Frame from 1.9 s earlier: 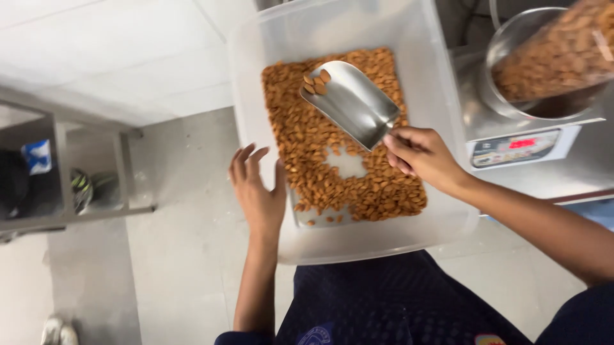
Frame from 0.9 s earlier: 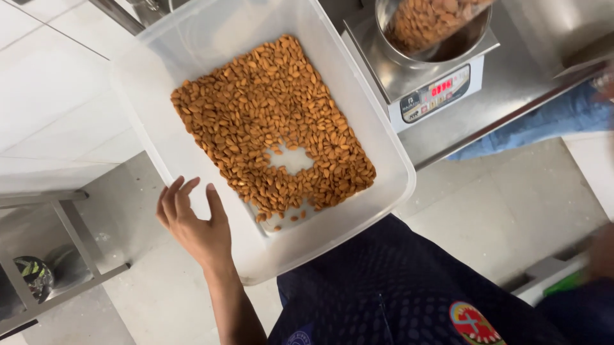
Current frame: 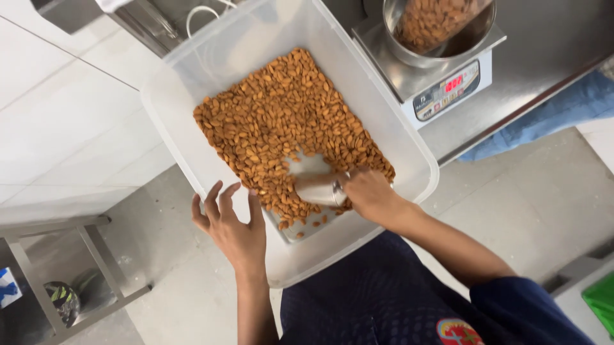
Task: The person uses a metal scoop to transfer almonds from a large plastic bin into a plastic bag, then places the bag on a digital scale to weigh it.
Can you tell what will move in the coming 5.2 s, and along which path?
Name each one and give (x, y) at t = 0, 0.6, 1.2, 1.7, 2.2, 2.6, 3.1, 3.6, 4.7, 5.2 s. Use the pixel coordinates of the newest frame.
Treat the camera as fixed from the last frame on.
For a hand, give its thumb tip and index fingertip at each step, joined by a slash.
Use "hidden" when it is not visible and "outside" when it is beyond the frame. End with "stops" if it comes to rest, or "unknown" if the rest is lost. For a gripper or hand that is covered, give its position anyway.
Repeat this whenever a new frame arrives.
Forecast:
metal scoop: (321, 190) (314, 197) (331, 200) (336, 197) (341, 194) (335, 195) (321, 200) stops
clear plastic bag: hidden hidden hidden hidden hidden hidden (383, 75) (338, 144) (315, 163) (337, 167)
left hand: (252, 193)/(238, 187) (309, 91)/(297, 69) outside outside outside outside (348, 155)/(371, 142) (304, 200)/(283, 170) (326, 169)/(323, 172) (337, 172)/(315, 186)
right hand: (359, 192)/(344, 179) (373, 211)/(377, 198) (368, 227)/(366, 220) unknown

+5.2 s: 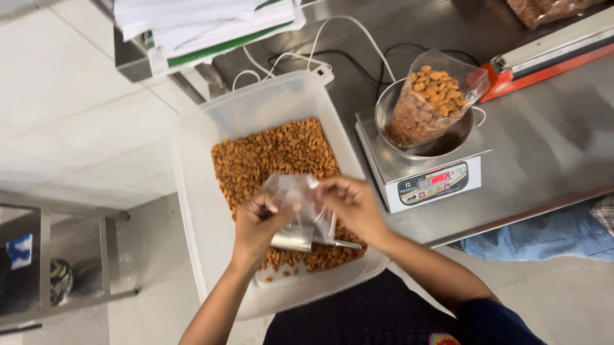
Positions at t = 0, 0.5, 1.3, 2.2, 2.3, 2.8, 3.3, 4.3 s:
clear plastic bag: (299, 206) (296, 187) (301, 214) (278, 203) (294, 191) (286, 185) (303, 152) (304, 165)
left hand: (297, 210)/(276, 218) (274, 201)/(279, 199) (257, 184)/(263, 185) (243, 170)/(248, 181) (239, 175)/(245, 182) (288, 206)/(251, 168) (286, 175)/(289, 161) (279, 178)/(285, 163)
right hand: (321, 197)/(316, 190) (317, 168)/(311, 169) (334, 223)/(328, 217) (320, 219)/(316, 230) (356, 182)/(351, 179) (341, 164)/(332, 175) (313, 184)/(305, 174) (296, 185)/(303, 189)

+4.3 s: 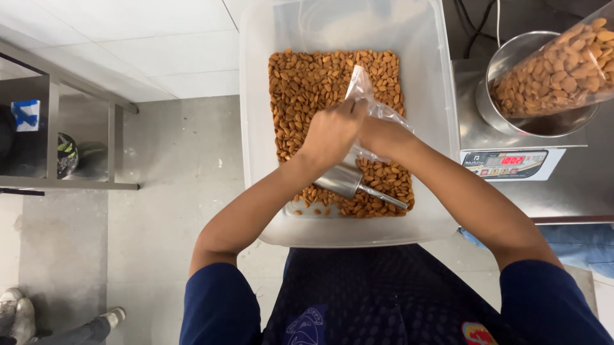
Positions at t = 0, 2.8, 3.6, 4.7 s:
metal scoop: (339, 179) (354, 189) (325, 110) (397, 119)
clear plastic bag: (374, 113) (320, 69) (308, 52) (345, 116)
left hand: (345, 120)/(359, 104) (286, 46)/(283, 52) (280, 31)/(274, 23) (329, 87)/(335, 85)
right hand: (353, 133)/(357, 139) (365, 189)/(381, 206) (340, 126)/(348, 148) (430, 138)/(429, 156)

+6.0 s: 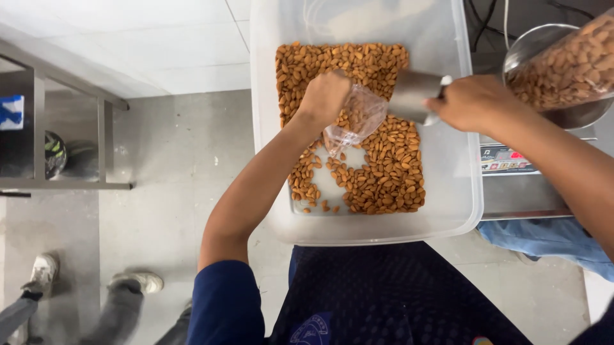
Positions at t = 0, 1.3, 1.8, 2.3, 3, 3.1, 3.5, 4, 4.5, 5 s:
metal scoop: (417, 97) (367, 64) (401, 75) (397, 120) (401, 118) (406, 114) (410, 82) (364, 80) (320, 71) (359, 49)
clear plastic bag: (353, 117) (342, 119) (343, 117) (336, 125) (337, 123) (340, 123) (344, 120) (371, 165) (358, 169) (353, 151)
left hand: (330, 90)/(336, 89) (332, 89)/(330, 93) (337, 92)/(330, 94) (331, 88)/(330, 93) (330, 87)/(329, 95) (330, 88)/(328, 95) (323, 89)/(327, 96) (374, 140)/(372, 139) (368, 149)/(364, 146) (360, 131)/(348, 130)
right hand: (424, 103)/(461, 118) (385, 88)/(379, 104) (435, 103)/(428, 118) (432, 138)/(434, 156) (429, 127)/(454, 147) (427, 121)/(462, 140) (422, 91)/(463, 106) (377, 84)/(386, 97) (344, 92)/(344, 105) (389, 75)/(384, 90)

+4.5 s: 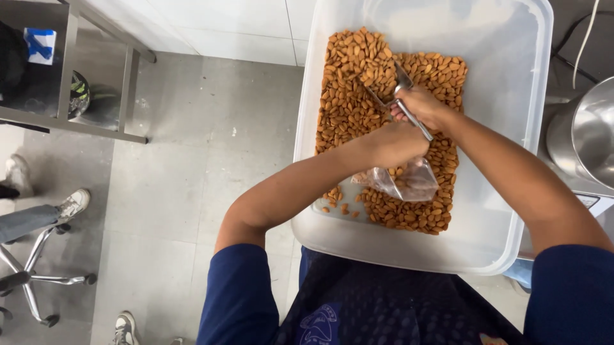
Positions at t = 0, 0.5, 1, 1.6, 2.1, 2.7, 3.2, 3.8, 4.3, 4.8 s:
metal scoop: (377, 67) (430, 53) (470, 144) (465, 155) (459, 195) (382, 195) stops
clear plastic bag: (398, 177) (396, 157) (390, 143) (385, 146) (394, 141) (391, 142) (419, 118) outside outside outside
left hand: (415, 159)/(410, 155) (409, 138)/(397, 135) (398, 114)/(392, 114) (397, 111)/(391, 117) (404, 117)/(391, 116) (393, 111)/(385, 110) (399, 80)/(394, 72) outside outside outside
right hand: (397, 94)/(394, 108) (456, 87)/(445, 101) (511, 167)/(503, 186) (497, 166)/(512, 193) (466, 204)/(489, 217) (409, 145)/(399, 183) (464, 136)/(462, 152) outside outside outside

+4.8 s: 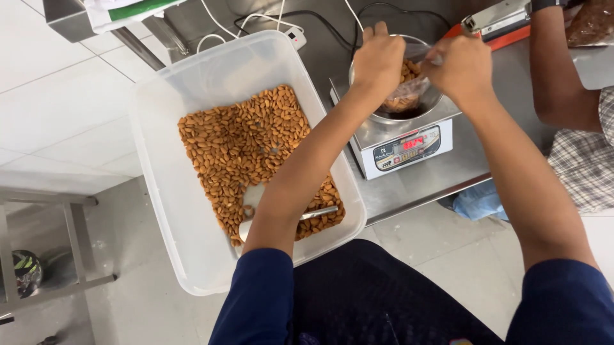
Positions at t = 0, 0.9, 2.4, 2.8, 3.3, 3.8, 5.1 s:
metal scoop: (254, 228) (254, 228) (267, 230) (265, 231) (281, 186) (233, 171) (227, 160)
clear plastic bag: (408, 79) (404, 77) (420, 74) stops
left hand: (391, 54)/(398, 39) (384, 46)/(390, 39) (148, 136)/(133, 127) (155, 138)/(122, 130) (155, 138)/(125, 134) (151, 137)/(116, 130) (137, 143)/(125, 132)
right hand: (425, 64)/(435, 56) (430, 66)/(428, 51) (320, 217)/(311, 210) (318, 215)/(317, 214) (309, 185)/(318, 192) (261, 176)/(262, 190) (259, 171)/(271, 191)

